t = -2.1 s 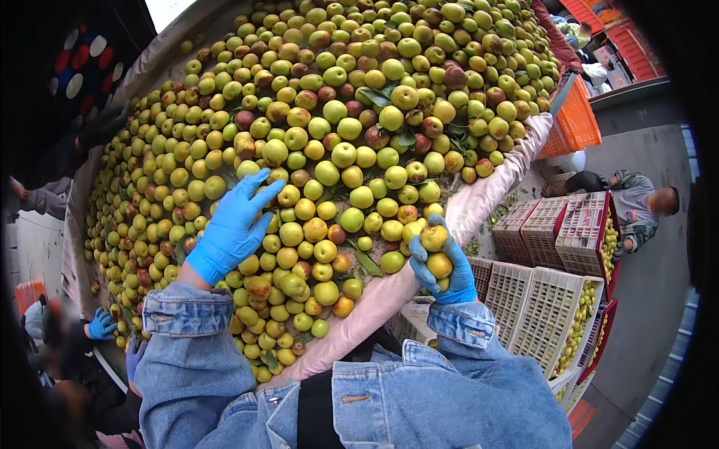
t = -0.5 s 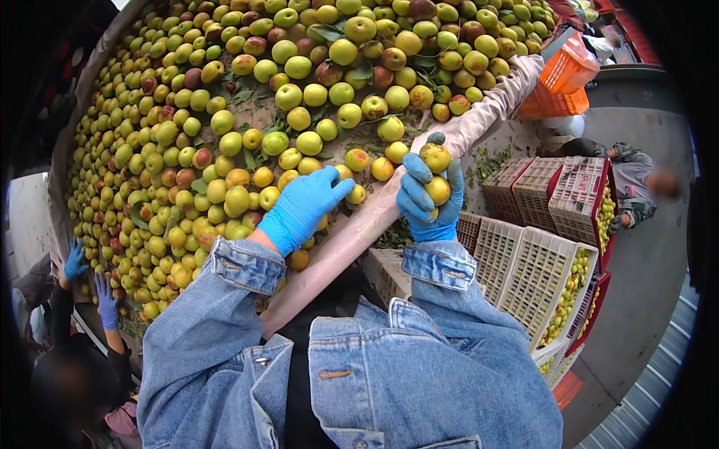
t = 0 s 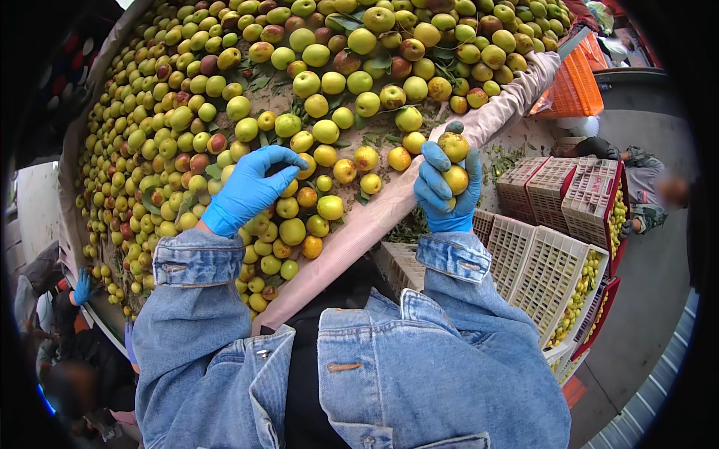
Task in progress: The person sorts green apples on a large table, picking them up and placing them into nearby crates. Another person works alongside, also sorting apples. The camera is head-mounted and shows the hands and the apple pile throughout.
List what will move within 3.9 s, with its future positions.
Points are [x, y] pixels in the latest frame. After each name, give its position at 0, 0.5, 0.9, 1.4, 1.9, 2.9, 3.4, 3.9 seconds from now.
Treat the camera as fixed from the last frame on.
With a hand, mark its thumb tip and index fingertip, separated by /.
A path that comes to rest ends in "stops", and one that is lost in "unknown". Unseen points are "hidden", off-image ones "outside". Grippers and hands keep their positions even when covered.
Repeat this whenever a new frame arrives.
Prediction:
handful of yellow-green apples: [454, 165] [447, 162] [242, 252] [196, 390] hidden hidden hidden hidden
left hand: [294, 168]/[301, 159] [302, 199]/[304, 177] [219, 241]/[243, 217] [198, 388]/[187, 376] outside/[201, 444] [232, 322]/[225, 309] [202, 299]/[176, 281] [186, 294]/[182, 287]
right hand: [479, 148]/[450, 124] [465, 140]/[440, 122] [243, 287]/[218, 270] [212, 406]/[193, 404] [195, 253]/[164, 233] [277, 285]/[268, 257] [269, 153]/[260, 110] [209, 287]/[186, 260]

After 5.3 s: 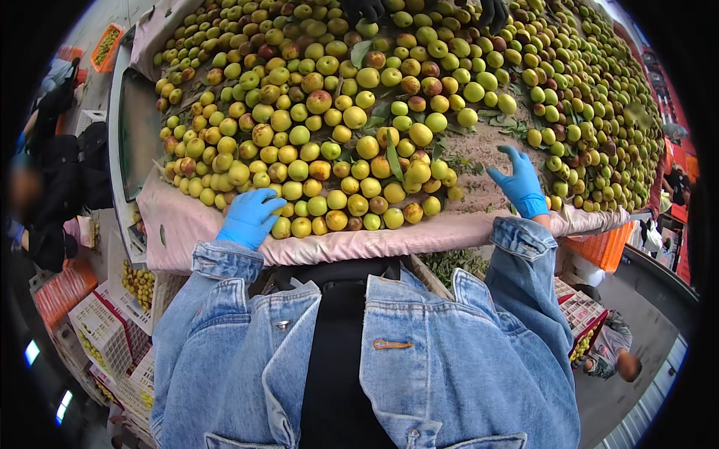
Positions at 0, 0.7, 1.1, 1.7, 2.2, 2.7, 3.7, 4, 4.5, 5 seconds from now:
left hand: [271, 213]/[279, 203] [270, 224]/[273, 190] [239, 175]/[242, 146] [293, 158]/[294, 148] [381, 214]/[390, 207] [261, 154]/[261, 131] [279, 216]/[283, 198] [306, 202]/[319, 180] [240, 141]/[244, 118] [286, 202]/[292, 190]
right hand: [486, 176]/[496, 154] [391, 194]/[414, 168] [341, 175]/[353, 125] [475, 114]/[491, 85] [381, 110]/[370, 69] [381, 168]/[385, 128] [348, 161]/[350, 137] [429, 116]/[431, 113] [396, 161]/[393, 158] [353, 199]/[357, 177]

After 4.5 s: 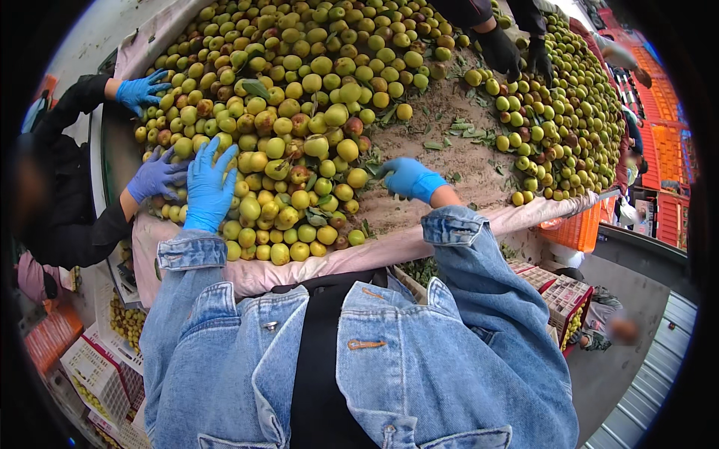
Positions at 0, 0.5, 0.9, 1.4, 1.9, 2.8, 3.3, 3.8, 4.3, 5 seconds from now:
yellow-green apple: hidden hidden hidden hidden [383, 212] hidden hidden [339, 213] hidden hidden
left hand: [233, 171]/[236, 147] [284, 227]/[289, 215] [309, 241]/[319, 228] [302, 231]/[321, 217] [294, 230]/[315, 213] [299, 228]/[303, 215] [305, 231]/[310, 219] [305, 222]/[315, 213] [331, 239]/[337, 218] [236, 189]/[243, 167]
right hand: [382, 179]/[378, 176] [346, 218]/[348, 197] [363, 211]/[366, 205] [344, 218]/[339, 205] [377, 189]/[365, 183] [348, 237]/[349, 227] [345, 225]/[348, 216] [353, 208]/[330, 197] [383, 216]/[391, 174] [437, 118]/[461, 90]

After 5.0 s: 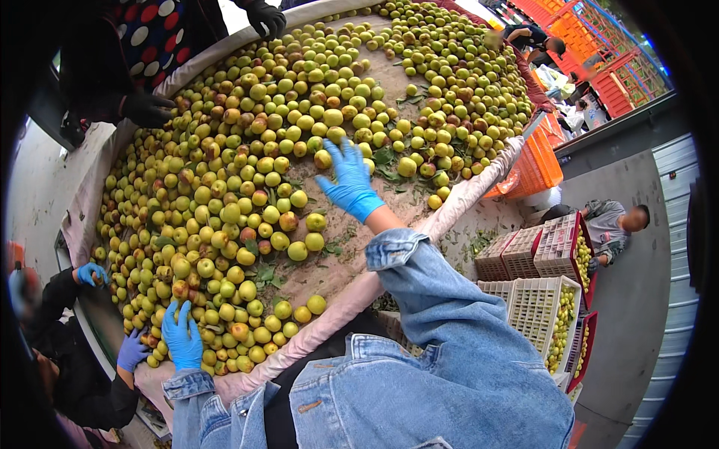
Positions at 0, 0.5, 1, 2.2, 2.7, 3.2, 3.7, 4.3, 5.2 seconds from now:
left hand: [193, 321]/[189, 303] [334, 240]/[337, 216] [393, 189]/[399, 168] [395, 165]/[383, 139] [367, 181]/[355, 155] [382, 198]/[391, 175] [326, 219]/[332, 196] [292, 297]/[283, 264] [243, 339]/[236, 304]
right hand: [312, 186]/[320, 147] [403, 124]/[401, 92] [517, 94]/[514, 95] [431, 108]/[428, 99] [497, 161]/[494, 154] [482, 102]/[492, 102] [447, 151]/[437, 125] [404, 206]/[398, 180] [326, 256]/[297, 247]

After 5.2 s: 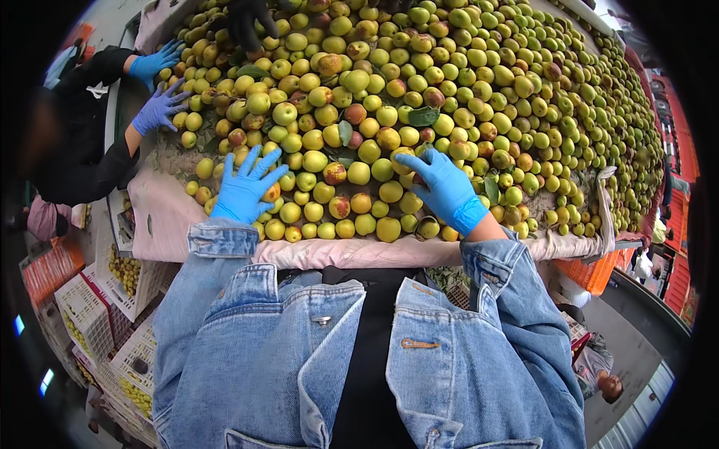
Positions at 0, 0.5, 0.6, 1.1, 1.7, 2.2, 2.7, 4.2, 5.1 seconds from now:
left hand: [268, 205]/[288, 167] [307, 172]/[320, 144] [316, 165]/[329, 142] [294, 174]/[303, 147] [292, 172]/[301, 149] [293, 174]/[297, 146] [274, 163]/[280, 140] [233, 218]/[249, 199] [233, 199]/[239, 189]
right hand: [417, 188]/[399, 158] [350, 158]/[340, 106] [353, 151]/[347, 102] [299, 107]/[307, 103] [279, 112]/[281, 109] [249, 120]/[265, 115] [270, 115]/[282, 114] [367, 234]/[366, 209] [316, 204]/[311, 146]

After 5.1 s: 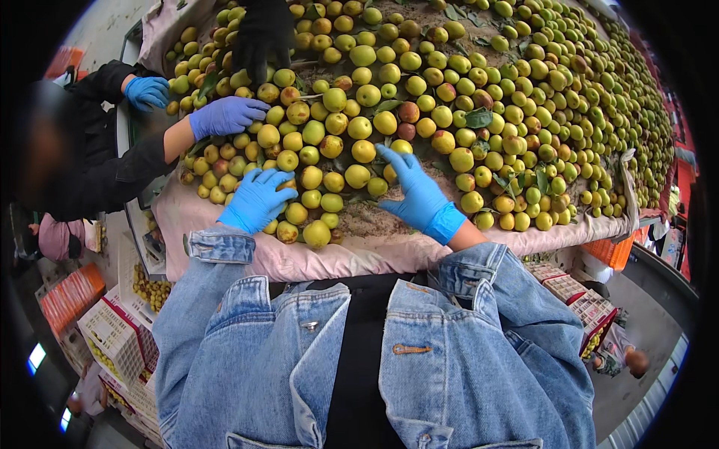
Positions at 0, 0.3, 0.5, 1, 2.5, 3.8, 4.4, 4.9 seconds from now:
left hand: [287, 205]/[294, 194] [338, 209]/[344, 190] [339, 207]/[346, 182] [258, 141]/[263, 128] [505, 196]/[515, 181] [417, 109]/[423, 104] [426, 199]/[450, 166] [293, 149]/[302, 123]
right hand: [385, 207]/[380, 147] [368, 178]/[360, 127] [390, 166]/[382, 123] [383, 153]/[382, 145] [574, 203]/[559, 205] [574, 196]/[584, 170] [532, 205]/[525, 182] [541, 224]/[547, 199]

